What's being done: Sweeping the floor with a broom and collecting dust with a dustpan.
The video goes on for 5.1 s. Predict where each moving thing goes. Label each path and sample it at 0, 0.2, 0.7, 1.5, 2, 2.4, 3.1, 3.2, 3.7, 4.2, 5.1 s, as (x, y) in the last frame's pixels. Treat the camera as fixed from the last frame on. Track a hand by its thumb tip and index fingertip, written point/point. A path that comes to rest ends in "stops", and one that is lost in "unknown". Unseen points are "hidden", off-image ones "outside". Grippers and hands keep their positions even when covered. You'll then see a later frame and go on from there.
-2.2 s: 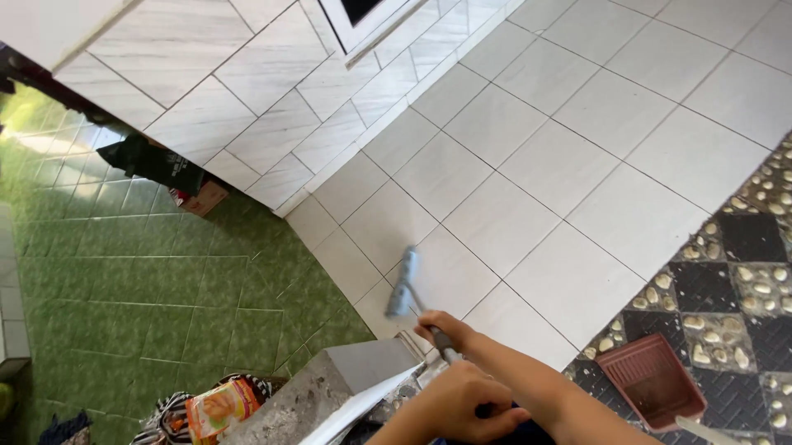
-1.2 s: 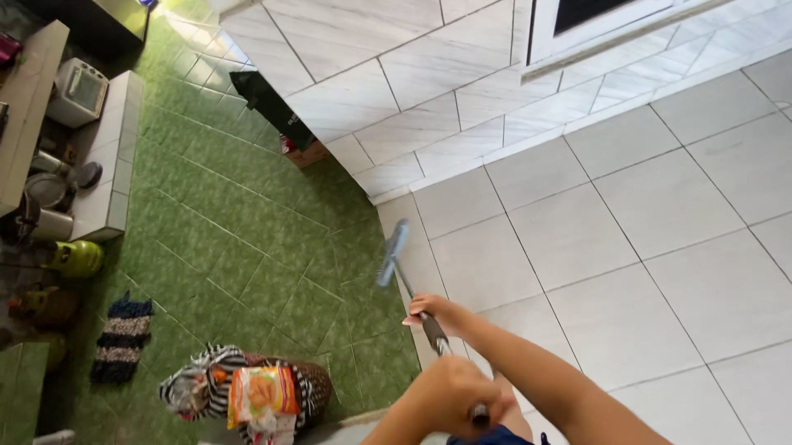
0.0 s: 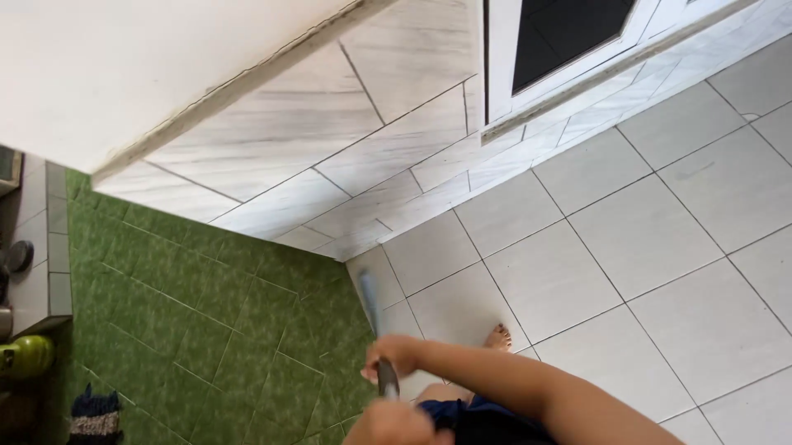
broom with blue head and metal handle: (369, 297) (402, 260) (675, 288) (707, 63) outside outside outside outside outside outside outside
right hand: (369, 375)/(386, 373) (406, 313)/(415, 316) (581, 312)/(584, 325) (616, 138)/(617, 152) (751, 212)/(753, 218) outside outside outside outside outside outside

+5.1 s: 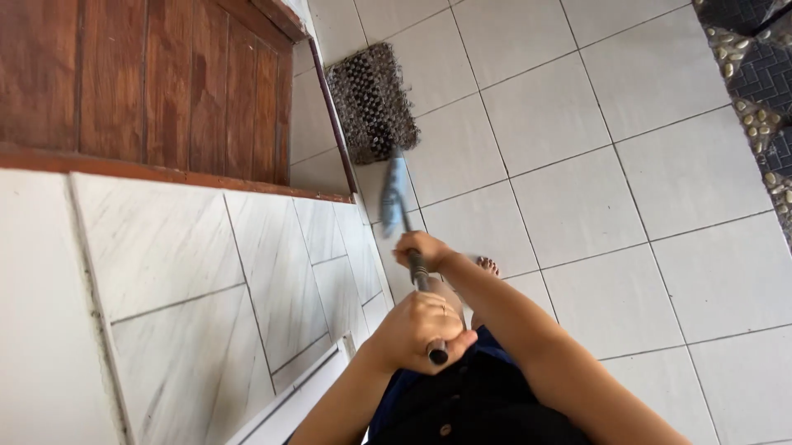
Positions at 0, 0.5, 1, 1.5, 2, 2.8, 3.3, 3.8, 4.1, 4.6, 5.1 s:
broom with blue head and metal handle: (395, 194) (603, 185) outside outside outside outside outside outside outside outside outside
left hand: (468, 337)/(434, 342) (483, 230)/(476, 219) (318, 86)/(300, 77) outside outside outside outside outside outside outside outside
right hand: (397, 261)/(399, 259) (510, 234)/(519, 239) (336, 33)/(347, 44) (420, 69)/(426, 72) outside outside outside outside outside outside outside

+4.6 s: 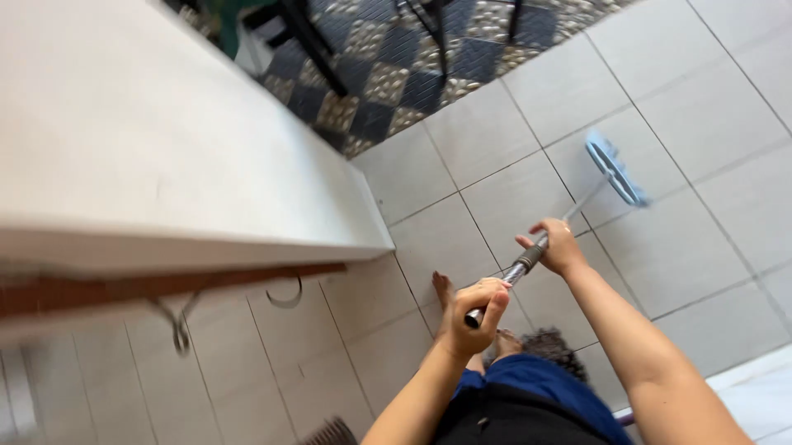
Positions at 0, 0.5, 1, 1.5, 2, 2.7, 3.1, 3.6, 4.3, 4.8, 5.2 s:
broom with blue head and metal handle: (614, 171) (410, 161) (627, 39) outside outside outside outside outside outside outside outside
left hand: (505, 298)/(503, 309) (490, 226)/(452, 230) (573, 67)/(551, 85) outside outside/(448, 3) outside (390, 2)/(376, 0) outside outside (368, 50)/(347, 51) (373, 16)/(364, 16)
right hand: (518, 251)/(539, 240) (393, 223)/(403, 230) (540, 130)/(547, 138) (457, 69)/(474, 62) (446, 79)/(454, 87) (379, 10)/(396, 19) (353, 30)/(359, 18) (376, 37)/(382, 42) (362, 52)/(372, 55) (361, 17)/(376, 22) (325, 82)/(332, 80)

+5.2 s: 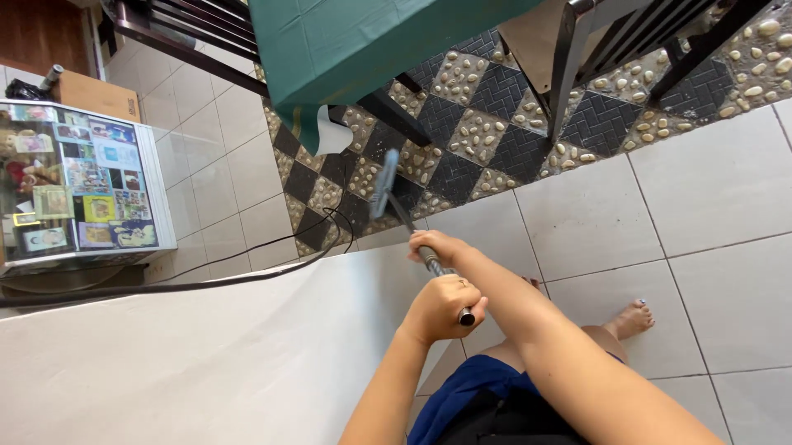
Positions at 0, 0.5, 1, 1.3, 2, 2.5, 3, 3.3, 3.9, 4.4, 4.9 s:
broom with blue head and metal handle: (385, 184) (544, 209) (472, 152) (593, 208) (593, 247) outside outside outside outside outside outside
left hand: (479, 304)/(465, 311) outside/(489, 439) (543, 328)/(521, 330) outside/(543, 441) outside outside outside outside outside outside outside
right hand: (410, 262)/(418, 259) (493, 291)/(505, 299) (463, 242)/(471, 247) (530, 282)/(545, 297) (541, 316)/(554, 319) outside outside outside outside outside outside

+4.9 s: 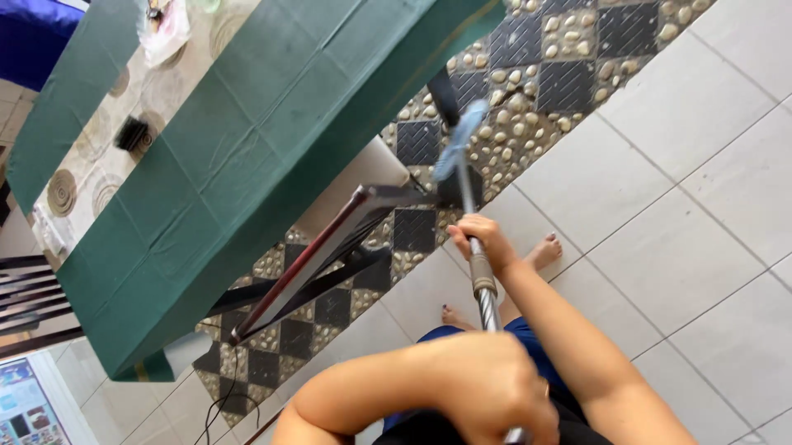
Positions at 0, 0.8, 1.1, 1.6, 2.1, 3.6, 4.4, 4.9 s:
broom with blue head and metal handle: (460, 141) outside outside outside outside outside outside outside
left hand: (524, 436)/(511, 416) (752, 175)/(750, 172) outside (702, 124)/(695, 115) outside outside outside outside
right hand: (454, 228)/(463, 238) (554, 97)/(560, 111) (637, 86)/(637, 102) (551, 61)/(567, 62) outside (733, 106)/(714, 121) outside outside

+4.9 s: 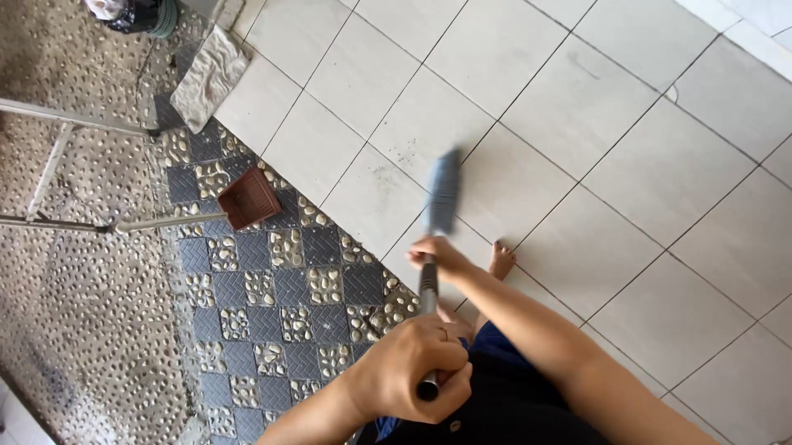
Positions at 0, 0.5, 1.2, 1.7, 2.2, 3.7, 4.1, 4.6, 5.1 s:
broom with blue head and metal handle: (443, 194) (595, 171) (462, 53) outside outside outside outside outside outside
left hand: (469, 378)/(430, 382) (528, 422)/(493, 415) (496, 145)/(457, 153) (710, 2)/(676, 9) outside outside outside outside outside
right hand: (411, 259)/(421, 266) (506, 279)/(524, 284) (417, 163)/(430, 171) (560, 38)/(581, 47) (778, 96)/outside outside outside outside outside

